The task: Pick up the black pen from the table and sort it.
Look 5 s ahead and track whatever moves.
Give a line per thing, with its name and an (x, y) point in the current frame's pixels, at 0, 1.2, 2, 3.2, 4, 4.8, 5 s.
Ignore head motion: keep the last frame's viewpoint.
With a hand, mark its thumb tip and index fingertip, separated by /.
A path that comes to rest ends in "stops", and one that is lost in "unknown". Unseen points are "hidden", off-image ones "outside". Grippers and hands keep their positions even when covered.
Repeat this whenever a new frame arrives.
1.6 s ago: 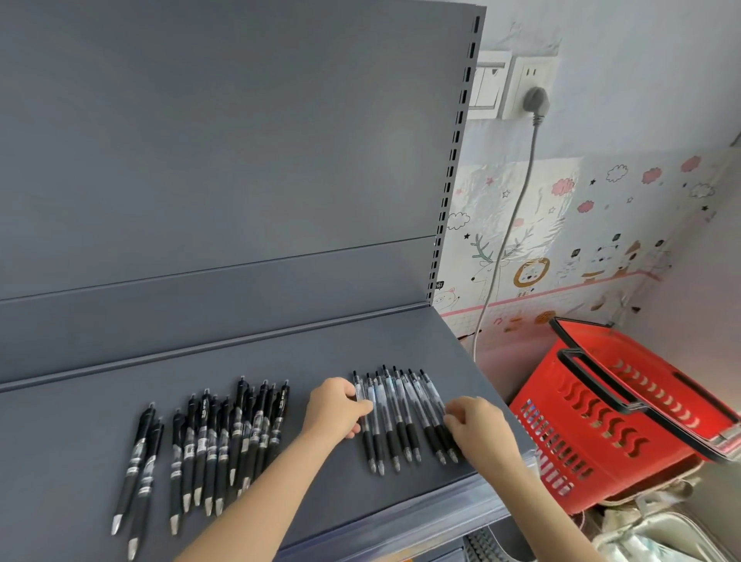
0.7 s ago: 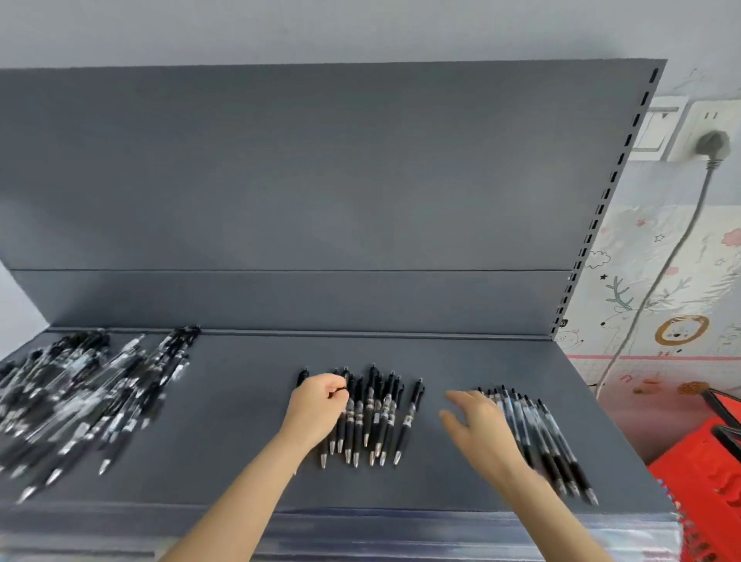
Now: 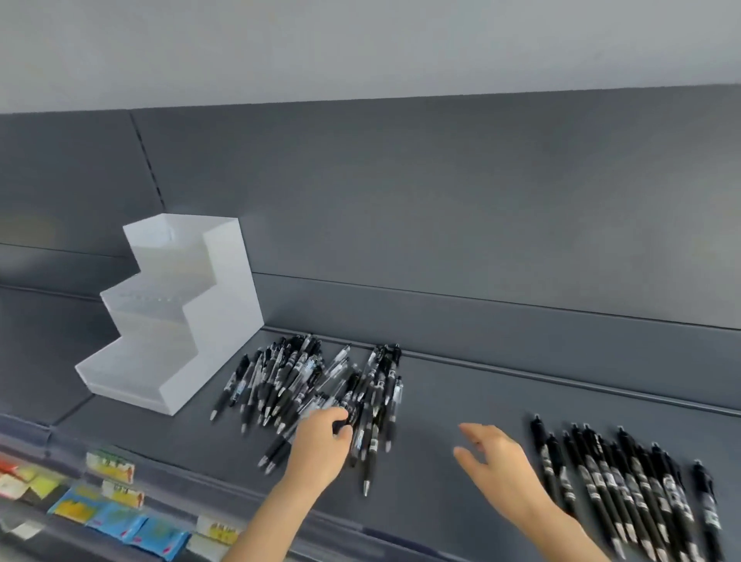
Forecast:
clear pen with black grip: hidden hidden (254, 361) (412, 422) (512, 472) (669, 491) outside
black retractable pen: hidden hidden (261, 345) (440, 392) (546, 465) hidden hidden
black retractable pen: hidden hidden (318, 384) (480, 441) (578, 496) hidden hidden
clear pen with black grip: hidden hidden (325, 372) (494, 438) (603, 471) outside outside
left hand: (345, 419)/(355, 408) (280, 362)/(260, 367) (256, 366)/(250, 370) (430, 417)/(438, 416) (533, 461)/(529, 472) (690, 490)/(698, 473) outside
right hand: (455, 442)/(457, 416) (300, 366)/(311, 381) (313, 373)/(312, 372) (480, 412)/(470, 411) (594, 459)/(608, 466) outside outside

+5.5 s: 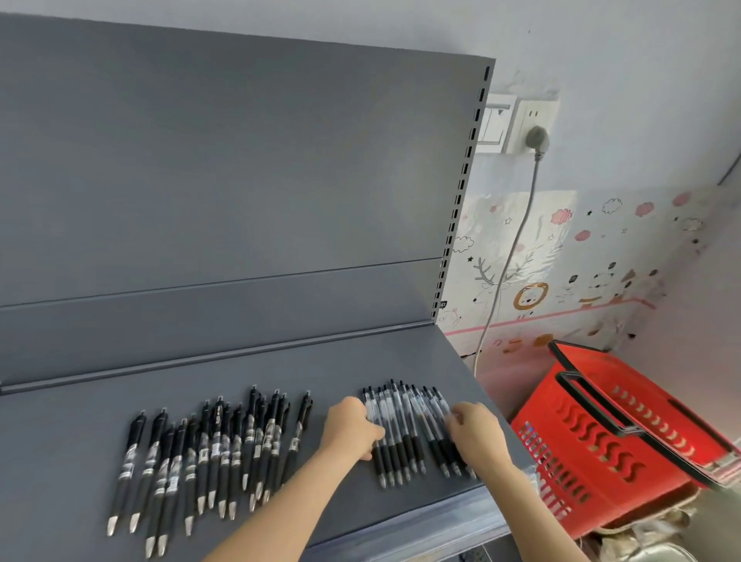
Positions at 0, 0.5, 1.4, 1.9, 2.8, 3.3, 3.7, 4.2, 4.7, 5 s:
black retractable pen: hidden hidden hidden hidden outside outside outside outside (47, 491) (101, 474)
clear pen with black grip: hidden hidden hidden hidden hidden outside outside outside (63, 503) (119, 483)
black retractable pen: hidden hidden hidden hidden outside outside outside outside (156, 468) (192, 453)
clear pen with black grip: hidden hidden hidden outside outside outside outside outside (187, 534) (229, 530)
left hand: (372, 431)/(365, 419) (299, 421)/(309, 401) outside outside outside outside outside outside (66, 498)/(77, 488) (123, 475)/(133, 464)
right hand: (452, 416)/(461, 430) (443, 415)/(439, 403) (153, 455)/(161, 420) outside outside outside outside outside (151, 503)/(151, 511) (194, 499)/(187, 501)

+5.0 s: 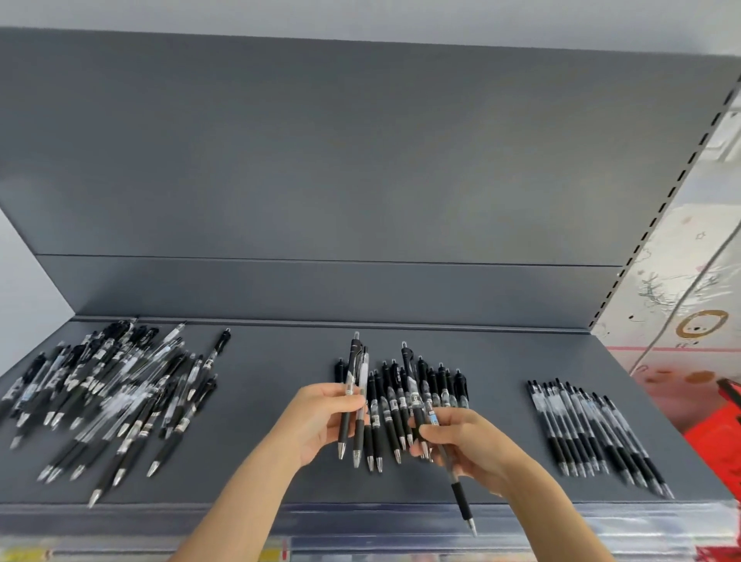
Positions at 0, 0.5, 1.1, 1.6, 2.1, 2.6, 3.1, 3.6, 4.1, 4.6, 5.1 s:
black retractable pen: (348, 396) (315, 405) (356, 388) (377, 390) hidden hidden hidden hidden hidden hidden hidden
clear pen with black grip: (361, 407) (327, 415) (354, 399) (349, 400) (343, 401) (452, 408) (535, 428) (520, 424) stops
black retractable pen: (415, 397) (391, 412) hidden hidden hidden hidden hidden hidden hidden hidden hidden
clear pen with black grip: (449, 466) (423, 465) (407, 420) (406, 403) (423, 397) (509, 428) (591, 437) (590, 438) hidden hidden hidden
left hand: (364, 401)/(369, 395) (328, 413)/(333, 414) (353, 399)/(364, 376) (381, 397)/(390, 389) (349, 400)/(354, 386) (462, 402)/(462, 399) (544, 415)/(541, 416) (534, 412)/(536, 418) (362, 392)/(366, 373) (319, 383)/(330, 368) (142, 389)/(158, 372)
right hand: (417, 434)/(413, 434) (390, 436)/(402, 438) (388, 380)/(384, 393) (390, 368)/(390, 382) (405, 390)/(418, 395) (501, 418)/(493, 405) (584, 427)/(592, 434) (591, 416)/(593, 428) (455, 398)/(452, 386) (460, 414)/(451, 412) (255, 396)/(264, 395)

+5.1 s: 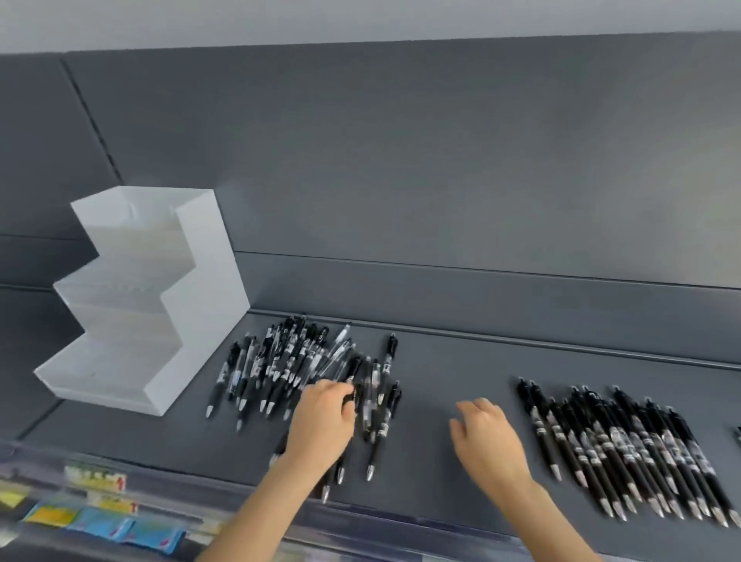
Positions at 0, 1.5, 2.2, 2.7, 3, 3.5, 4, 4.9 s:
black retractable pens: hidden (313, 407) (470, 428) (723, 468) outside outside (574, 441) (561, 432)
clear pen with black grip: hidden (323, 400) (486, 424) outside outside outside outside hidden
black retractable pen: (383, 431) (386, 413) (498, 434) outside outside outside (652, 451) hidden
left hand: (349, 391)/(354, 374) (332, 384)/(336, 387) (491, 411)/(496, 407) (730, 438)/(727, 451) (740, 449)/outside outside (572, 435)/(571, 430) (551, 428)/(532, 401)
right hand: (455, 411)/(455, 410) (383, 416)/(367, 407) (489, 434)/(483, 427) outside outside outside (649, 445)/(662, 456) (619, 432)/(611, 394)

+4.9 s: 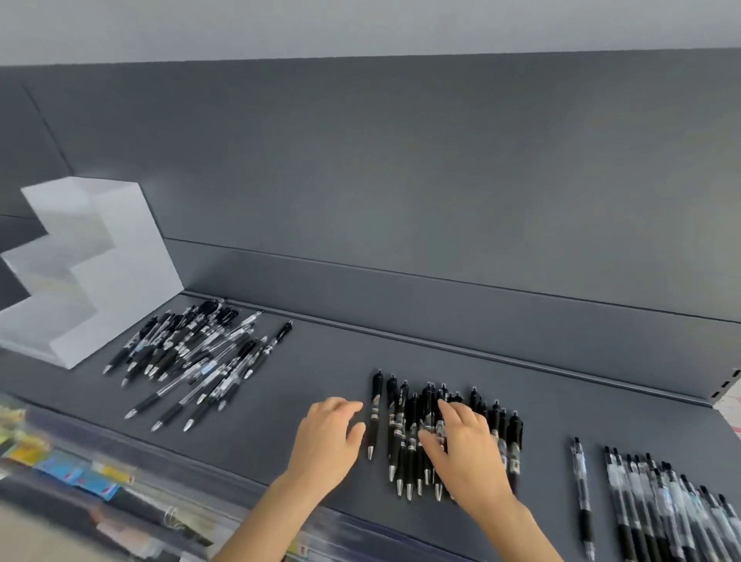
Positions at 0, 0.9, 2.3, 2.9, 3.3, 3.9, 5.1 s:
pair of black pens: hidden hidden (177, 320) (260, 343) (339, 390) (357, 406) (358, 415)
black retractable pen: hidden hidden (215, 320) (293, 361) (397, 429) (415, 442) hidden
clear pen with black grip: hidden hidden (194, 346) (270, 396) (412, 462) (437, 448) (477, 463)
left hand: (361, 409)/(362, 386) (159, 335)/(166, 326) (185, 323)/(190, 323) (264, 347)/(281, 339) (338, 400)/(342, 404) (341, 423)/(350, 413) (386, 397)/(392, 379)
right hand: (421, 419)/(437, 387) (233, 356)/(249, 363) (211, 331)/(198, 329) (288, 371)/(278, 362) (398, 430)/(394, 431) (414, 433)/(423, 444) (465, 440)/(457, 423)

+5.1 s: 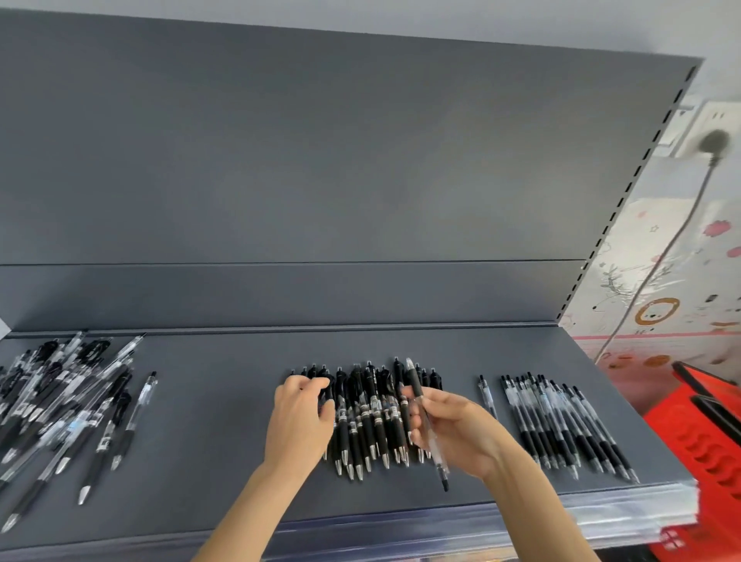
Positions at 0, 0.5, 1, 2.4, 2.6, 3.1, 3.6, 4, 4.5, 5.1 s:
clear pen with black grip: (427, 424) (512, 395) (554, 413) (569, 435) hidden hidden hidden hidden hidden hidden
bunch of black pens: hidden hidden hidden hidden hidden hidden hidden (12, 404) outside (4, 390)
black and clear pen pair: hidden hidden hidden hidden hidden (133, 433) (133, 433) (138, 416) (105, 394) (95, 397)
left hand: (326, 390)/(327, 371) (461, 386)/(473, 386) (500, 375)/(507, 395) (395, 403)/(395, 375) (301, 411)/(303, 380) (52, 428)/(72, 398) outside (48, 381)/(20, 364) (15, 391)/(5, 393) (14, 388)/(26, 371)
right hand: (410, 408)/(400, 394) (511, 401)/(521, 397) (562, 434)/(563, 440) (476, 412)/(483, 381) (403, 407)/(415, 371) (159, 419)/(198, 382) (102, 430)/(119, 430) (134, 411)/(127, 403) (84, 387)/(75, 393) (58, 392)/(58, 388)

